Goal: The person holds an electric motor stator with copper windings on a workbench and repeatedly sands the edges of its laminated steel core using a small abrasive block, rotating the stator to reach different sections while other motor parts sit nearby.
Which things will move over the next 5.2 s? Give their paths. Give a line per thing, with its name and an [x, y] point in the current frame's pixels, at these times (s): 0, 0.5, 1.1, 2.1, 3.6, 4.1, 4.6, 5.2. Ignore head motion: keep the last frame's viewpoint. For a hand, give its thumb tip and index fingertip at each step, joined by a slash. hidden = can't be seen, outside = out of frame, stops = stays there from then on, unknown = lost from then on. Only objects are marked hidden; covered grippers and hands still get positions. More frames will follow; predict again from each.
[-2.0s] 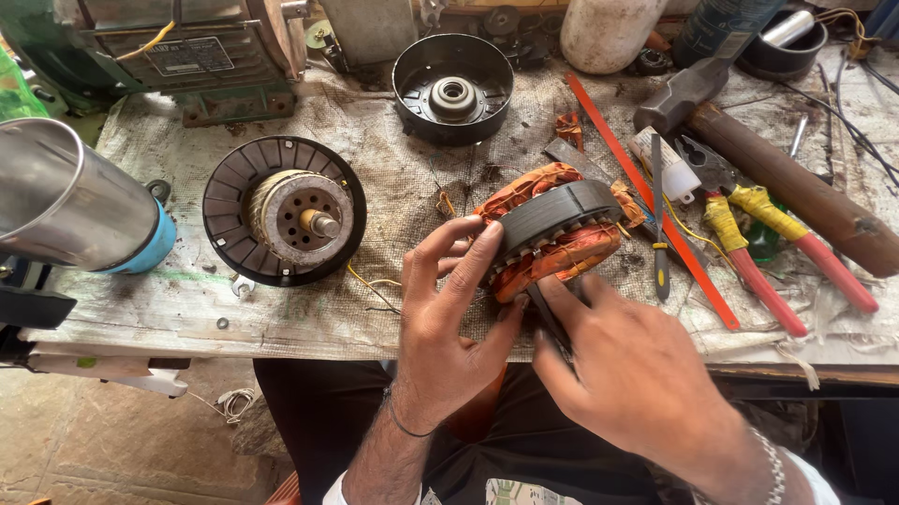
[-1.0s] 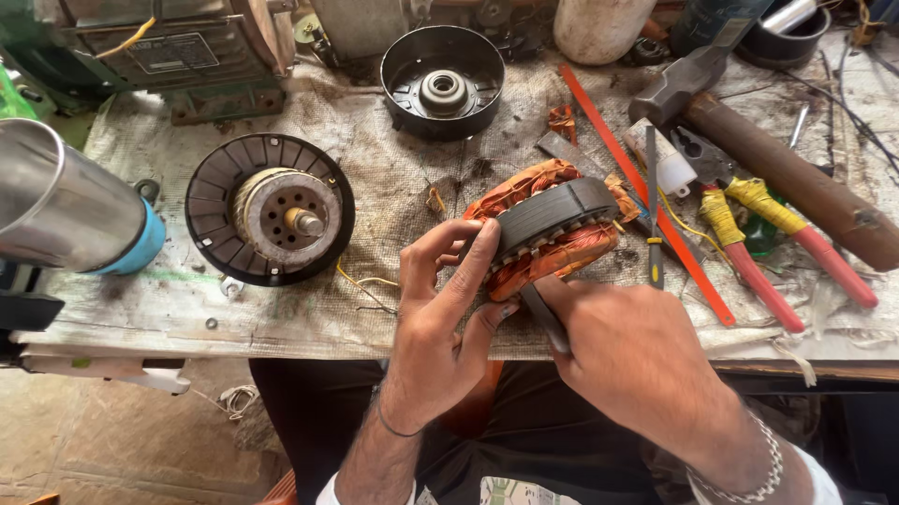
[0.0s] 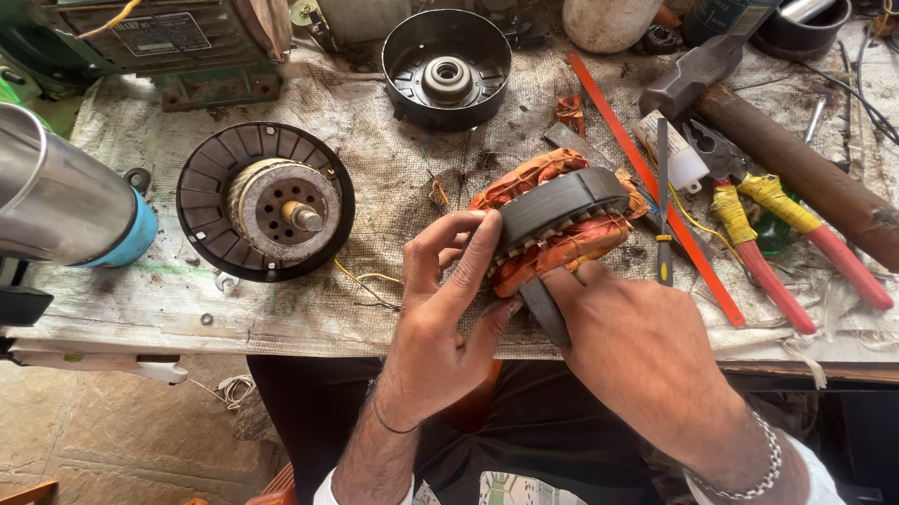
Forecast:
dark piece of sandpaper: [545, 311] [551, 313] [543, 316] [564, 305] [562, 288] [547, 301] [549, 295] [551, 289]
left hand: [513, 304]/[506, 220] [507, 304]/[502, 221] [503, 300]/[500, 218] [504, 302]/[498, 221] [498, 297]/[487, 215] [498, 300]/[490, 215] [495, 301]/[489, 215] [496, 299]/[480, 215]
right hand: [569, 318]/[566, 289] [575, 316]/[557, 281] [565, 325]/[552, 295] [555, 305]/[552, 289] [546, 280]/[560, 291] [540, 290]/[554, 288] [540, 286]/[555, 288] [538, 286]/[545, 288]

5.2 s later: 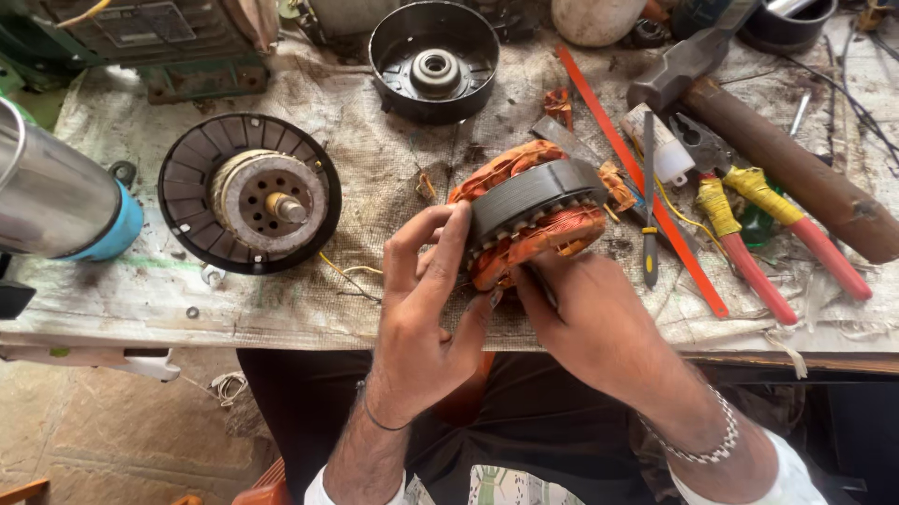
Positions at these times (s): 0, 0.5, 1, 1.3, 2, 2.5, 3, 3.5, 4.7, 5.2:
motor stator with copper windings: [528, 212] [526, 210] [531, 210] [528, 211] [532, 211] [530, 211] [529, 212] [514, 197] stops
dark piece of sandpaper: [541, 283] [549, 287] [556, 280] [544, 284] [575, 275] [567, 279] [571, 275] [656, 243] [651, 237] [620, 268]
left hand: [486, 293]/[468, 209] [486, 289]/[466, 205] [486, 287]/[469, 202] [487, 290]/[467, 204] [490, 296]/[472, 203] [488, 295]/[469, 202] [489, 291]/[466, 202] [480, 279]/[439, 187] [485, 284]/[443, 192] [483, 286]/[438, 194]
right hand: [528, 280]/[535, 283] [542, 290]/[530, 280] [532, 277]/[522, 263] [523, 276]/[518, 270] [548, 271]/[553, 278] [554, 290]/[551, 289] [553, 291]/[549, 290] [664, 260]/[659, 273] [712, 334]/[642, 183] [663, 335]/[606, 210]

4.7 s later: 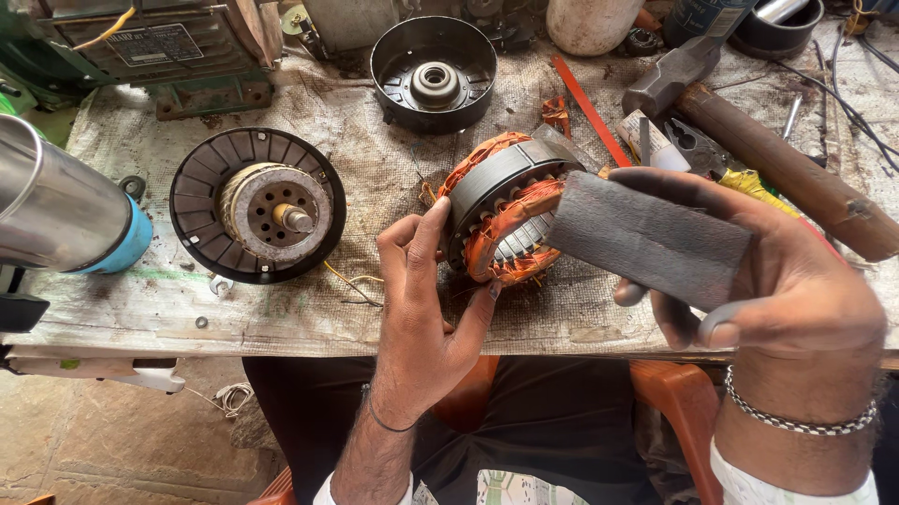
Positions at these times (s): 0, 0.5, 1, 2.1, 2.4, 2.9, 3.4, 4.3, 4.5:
dark piece of sandpaper: [649, 240] [620, 271] [614, 290] [638, 299] [603, 321] [644, 297] [573, 301] [557, 302] [566, 296]
left hand: [487, 289]/[444, 200] [485, 291]/[440, 202] [485, 292]/[442, 202] [488, 292]/[444, 201] [486, 292]/[444, 202] [485, 293]/[445, 204] [485, 291]/[465, 211] [522, 302]/[518, 276] [521, 299]/[514, 274]
right hand: [712, 334]/[639, 187] [664, 336]/[604, 214] [642, 305]/[623, 257] [608, 328]/[626, 287] [570, 345]/[603, 280] [608, 305]/[624, 249] [563, 334]/[562, 276] [567, 317]/[525, 260] [543, 318]/[545, 263]

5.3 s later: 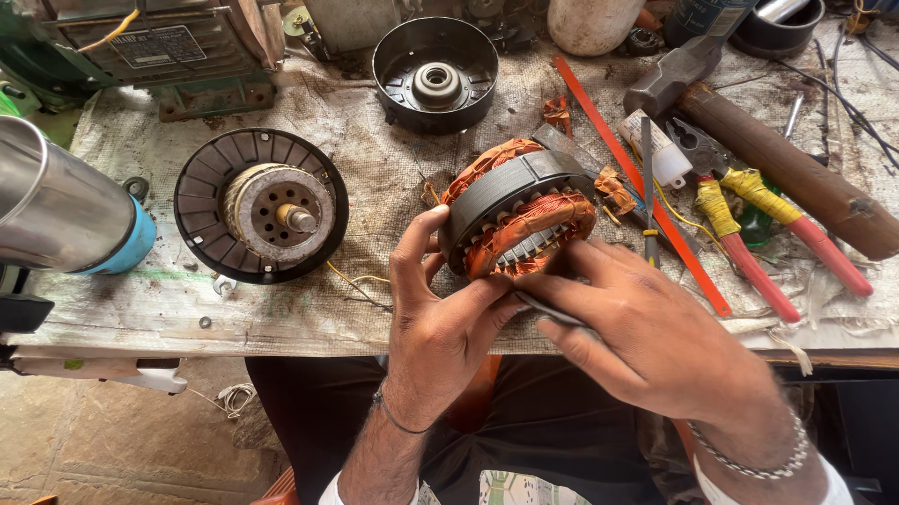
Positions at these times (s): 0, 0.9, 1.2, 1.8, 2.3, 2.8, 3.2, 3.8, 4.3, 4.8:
motor stator with copper windings: [517, 210] [523, 218] stops
dark piece of sandpaper: [553, 309] [552, 317] [572, 311] [541, 299] [541, 297] [562, 286] [557, 282] [559, 276] [547, 285] [555, 282]
left hand: [526, 303]/[513, 281] [529, 310]/[518, 285] [526, 311]/[525, 284] [524, 307]/[522, 284] [523, 308]/[521, 282] [514, 296]/[547, 276] [504, 290]/[502, 248] [505, 294]/[469, 223] stops
right hand: [552, 325]/[521, 278] [534, 338]/[549, 291] [552, 342]/[549, 308] [564, 317]/[531, 259] [564, 318]/[532, 261] [567, 293]/[554, 265] [556, 283]/[546, 268] [560, 284]/[556, 259] [541, 306]/[544, 268] [554, 296]/[543, 261]

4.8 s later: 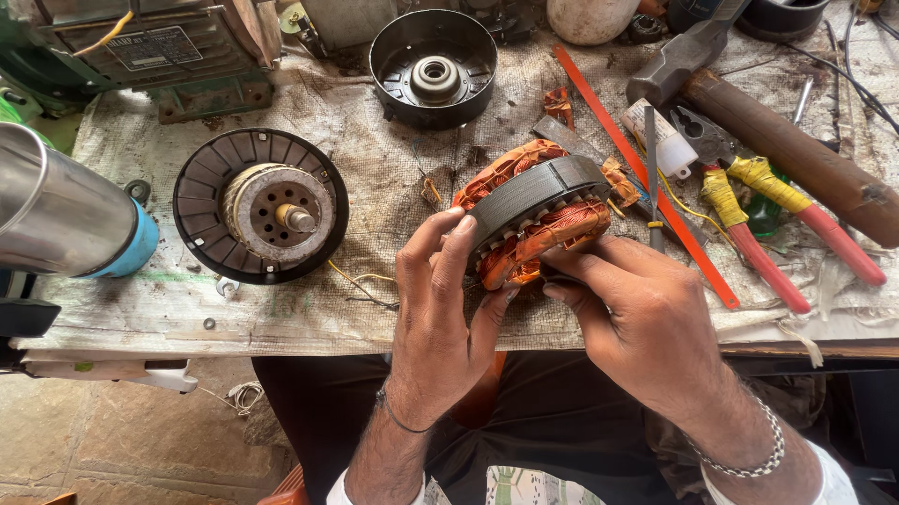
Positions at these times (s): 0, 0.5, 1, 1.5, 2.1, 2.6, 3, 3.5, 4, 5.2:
dark piece of sandpaper: [559, 276] [570, 272] [654, 280] [641, 321] [539, 299] [524, 294] [528, 289] hidden hidden hidden
left hand: [506, 289]/[471, 224] [509, 289]/[474, 221] [510, 288]/[473, 221] [512, 285]/[478, 218] [504, 291]/[482, 217] [505, 292]/[485, 221] [503, 292]/[490, 225] [496, 294]/[478, 220] [497, 296]/[473, 225] [503, 297]/[477, 227]
right hand: [558, 290]/[547, 255] [566, 285]/[557, 256] [671, 221]/[624, 216] [615, 330]/[612, 270] [538, 312]/[541, 281] [534, 309]/[537, 291] [532, 292]/[537, 279] [539, 302]/[544, 298] [539, 310]/[524, 297] [531, 308]/[524, 291]

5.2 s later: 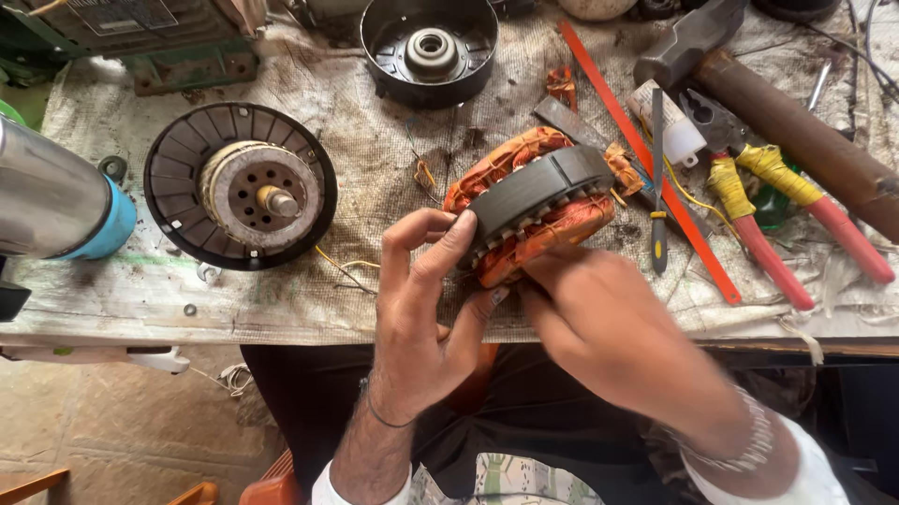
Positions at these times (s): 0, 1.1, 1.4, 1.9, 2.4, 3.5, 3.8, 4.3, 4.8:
dark piece of sandpaper: hidden [534, 287] [534, 285] [537, 285] [555, 276] hidden hidden hidden hidden
left hand: [498, 286]/[472, 214] [500, 290]/[480, 214] [501, 286]/[480, 212] [504, 288]/[484, 211] [510, 288]/[491, 212] [512, 282]/[501, 205] [502, 284]/[485, 210] [497, 290]/[482, 207] [495, 300]/[484, 218]
right hand: [526, 297]/[519, 280] [544, 306]/[539, 268] [541, 304]/[544, 285] [549, 308]/[537, 275] [573, 302]/[565, 259] [558, 296]/[563, 287] [550, 299]/[536, 265] [541, 307]/[536, 277] [540, 313]/[535, 289]

